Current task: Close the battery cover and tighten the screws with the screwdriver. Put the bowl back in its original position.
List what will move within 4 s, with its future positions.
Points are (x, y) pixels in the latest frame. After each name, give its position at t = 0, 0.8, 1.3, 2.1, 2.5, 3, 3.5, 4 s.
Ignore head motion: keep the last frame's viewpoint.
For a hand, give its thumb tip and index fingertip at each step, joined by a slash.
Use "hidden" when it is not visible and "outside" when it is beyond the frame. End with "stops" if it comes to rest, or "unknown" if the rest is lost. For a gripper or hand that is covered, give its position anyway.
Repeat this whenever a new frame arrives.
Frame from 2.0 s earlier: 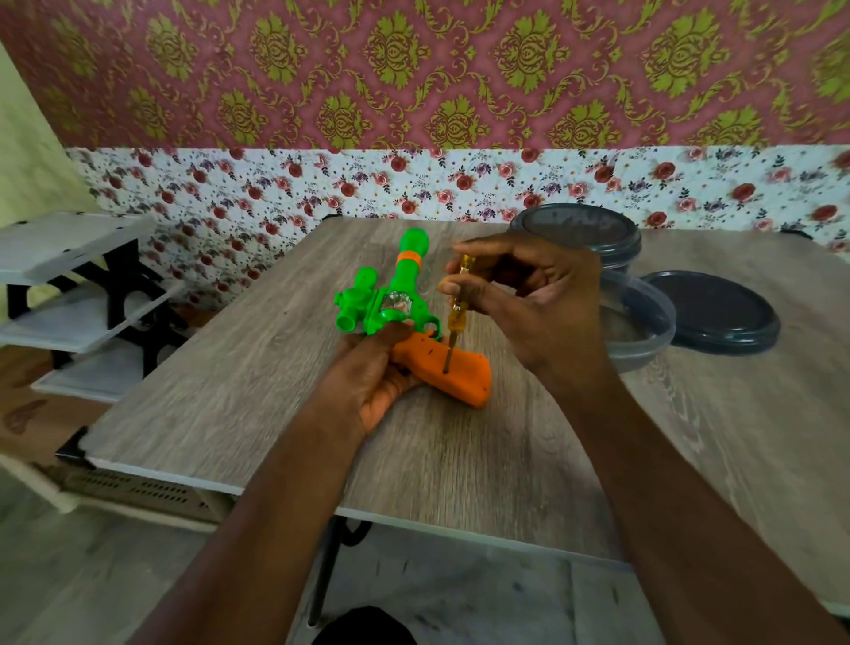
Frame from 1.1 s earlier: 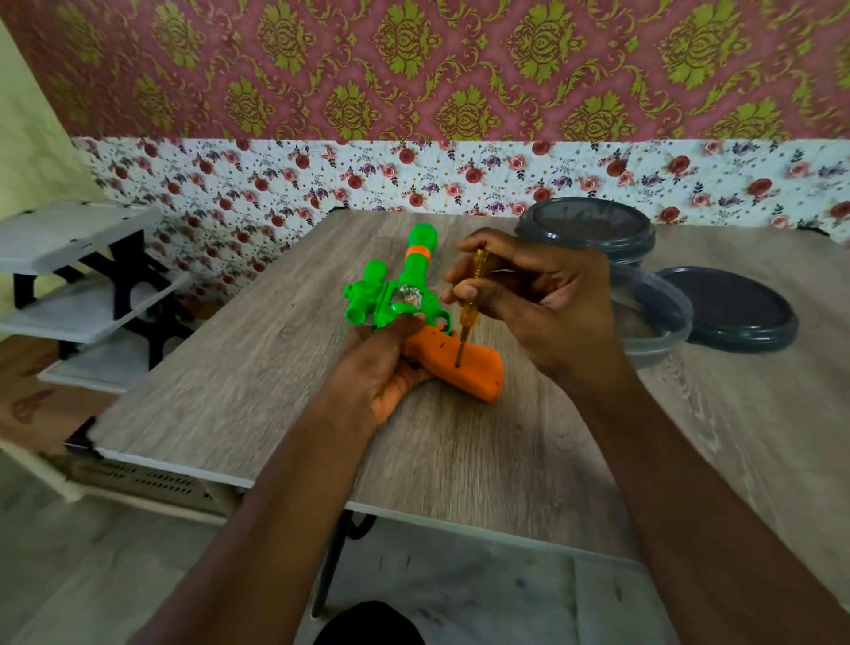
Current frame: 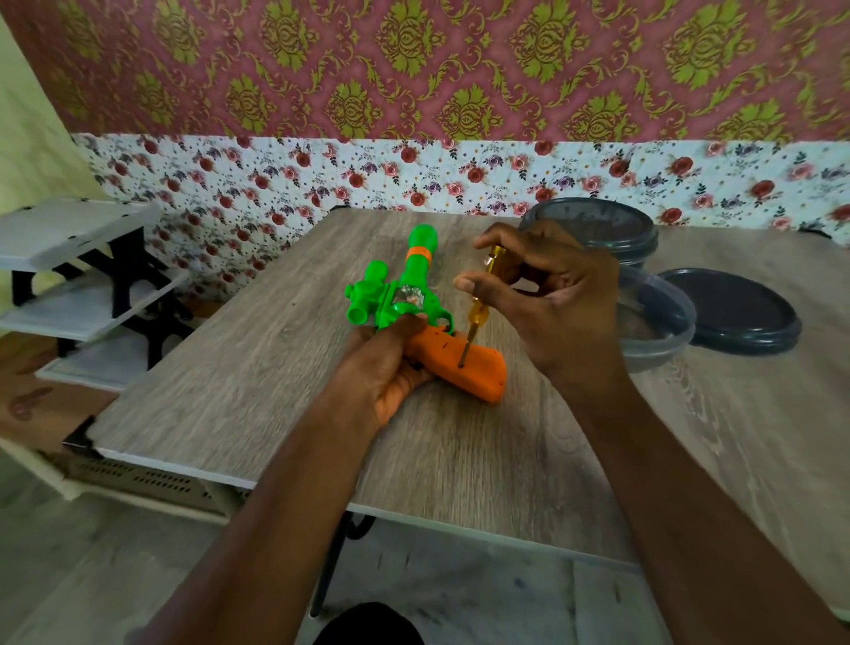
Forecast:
green and orange toy gun: (413, 313) (413, 310) (415, 310) (399, 311) (393, 317) stops
small amber screwdriver: (479, 306) (477, 309) (479, 308) (484, 289) (462, 330) (465, 328) stops
left hand: (427, 323)/(426, 310) (426, 322)/(424, 308) (426, 322)/(421, 309) (405, 304)/(390, 322) (392, 313)/(366, 319) (393, 321)/(346, 327) (479, 318)/(482, 300) (626, 343)/(584, 312)
right hand: (465, 279)/(478, 242) (460, 284)/(467, 249) (484, 280)/(475, 248) (492, 282)/(478, 270) (486, 324)/(456, 323) (475, 359)/(450, 346) (609, 291)/(597, 276) (691, 335)/(698, 306)

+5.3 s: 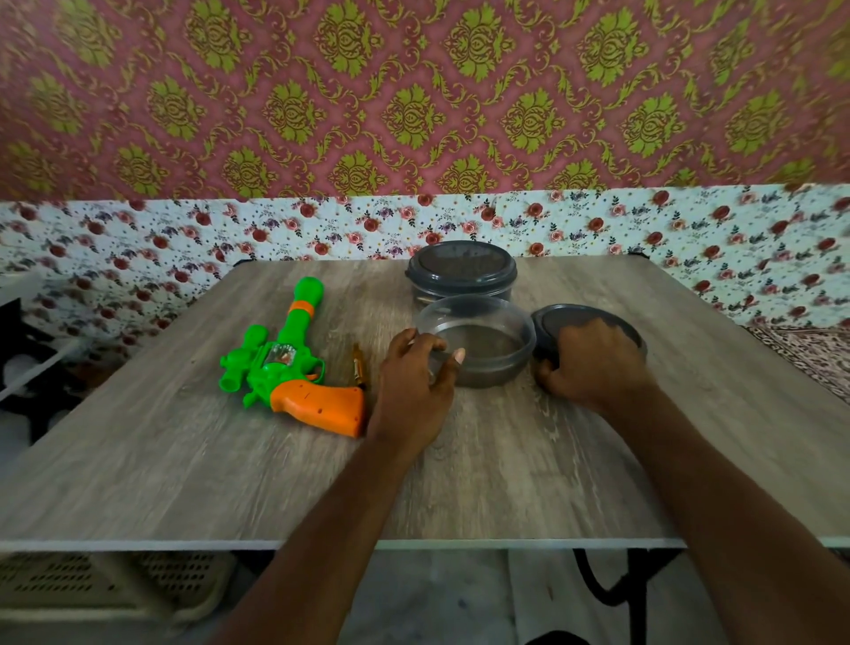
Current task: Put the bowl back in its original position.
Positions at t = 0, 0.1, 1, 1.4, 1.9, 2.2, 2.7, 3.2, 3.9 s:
clear plastic bowl: (475, 340) (475, 340) (475, 340) (475, 340) (499, 374) (496, 383) (512, 388) (515, 364) (523, 374)
dark grey round lid: (587, 332) (587, 332) (497, 333) (497, 334) (497, 332) (494, 345) (508, 347) (515, 322) (522, 335)
left hand: (457, 352)/(446, 351) (456, 347)/(447, 352) (437, 347)/(431, 315) (452, 341)/(443, 312) (462, 346)/(441, 307) (449, 317)/(436, 341) (469, 322)/(472, 318) (511, 361)/(471, 326) (504, 346)/(483, 328)
right hand: (542, 360)/(569, 364) (550, 356)/(571, 364) (515, 364)/(509, 328) (482, 402)/(491, 337) (528, 316)/(533, 320) (541, 314)/(536, 332) (552, 305)/(535, 329) (577, 303)/(555, 326) (562, 305)/(545, 318)

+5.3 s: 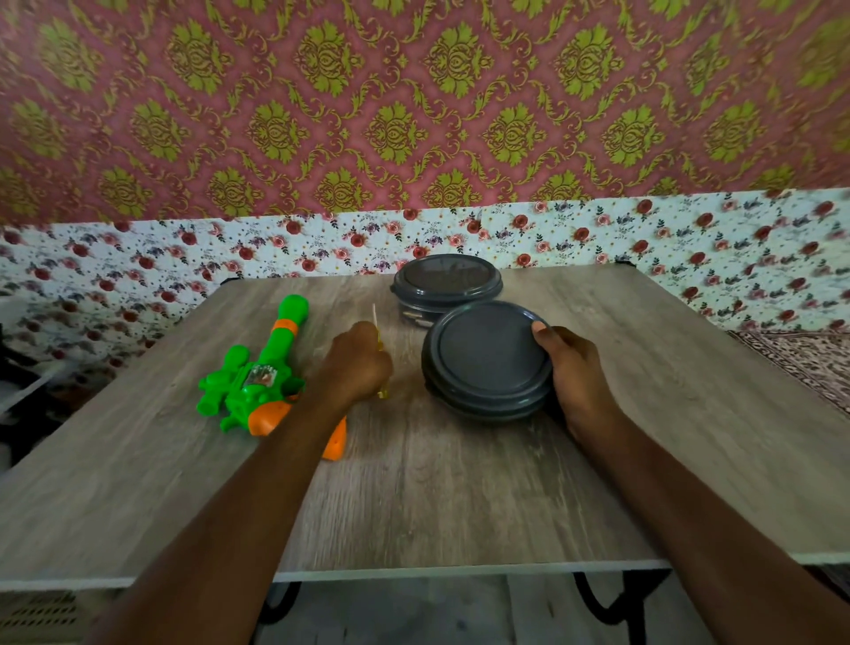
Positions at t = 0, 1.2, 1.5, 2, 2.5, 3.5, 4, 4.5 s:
small amber screwdriver: (380, 350) hidden hidden (183, 73) outside outside outside outside
clear plastic bowl: (487, 390) (386, 287) (388, 244) (289, 128) (31, 110) outside outside outside
dark grey round lid: (489, 352) (386, 262) (387, 223) (288, 113) (32, 94) outside outside outside
round container with grey lid: (446, 286) (461, 276) (461, 249) (410, 175) (201, 120) outside outside outside
left hand: (382, 356)/(372, 350) (366, 241)/(339, 262) (367, 198)/(355, 235) (249, 111)/(198, 100) outside outside outside outside
right hand: (535, 318)/(519, 339) (461, 271)/(491, 302) (472, 264)/(483, 289) (429, 176)/(469, 210) (222, 142)/(226, 154) outside outside outside

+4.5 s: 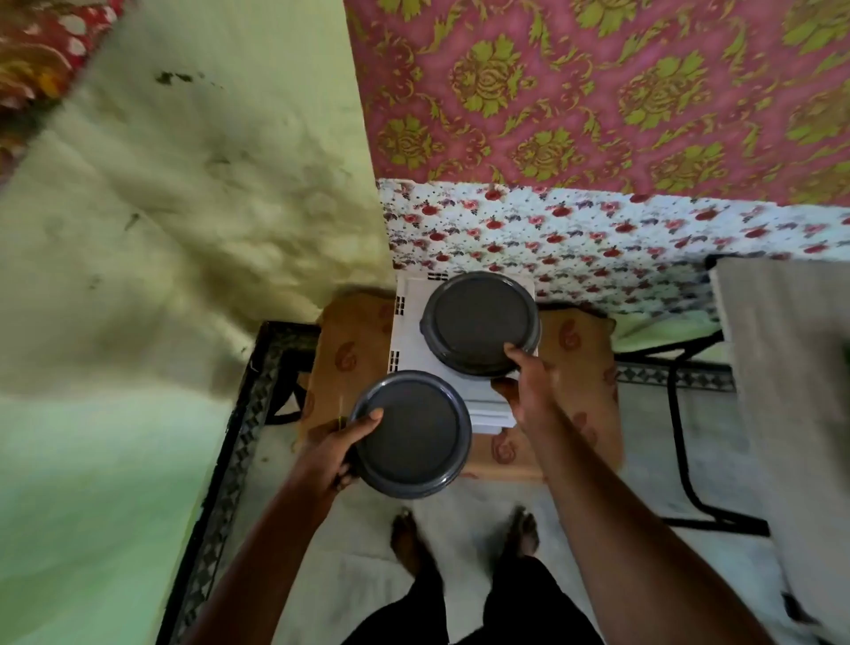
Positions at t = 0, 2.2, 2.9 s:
small amber screwdriver: (341, 422) (403, 435) (410, 348)
clear plastic bowl: (409, 442) (466, 414) (466, 418)
dark grey round lid: (409, 432) (466, 409) (466, 414)
left hand: (385, 414)/(372, 438) (402, 430)/(415, 426) (407, 358)/(412, 364)
right hand: (500, 349)/(503, 350) (476, 412)/(476, 413) (482, 437)/(484, 436)

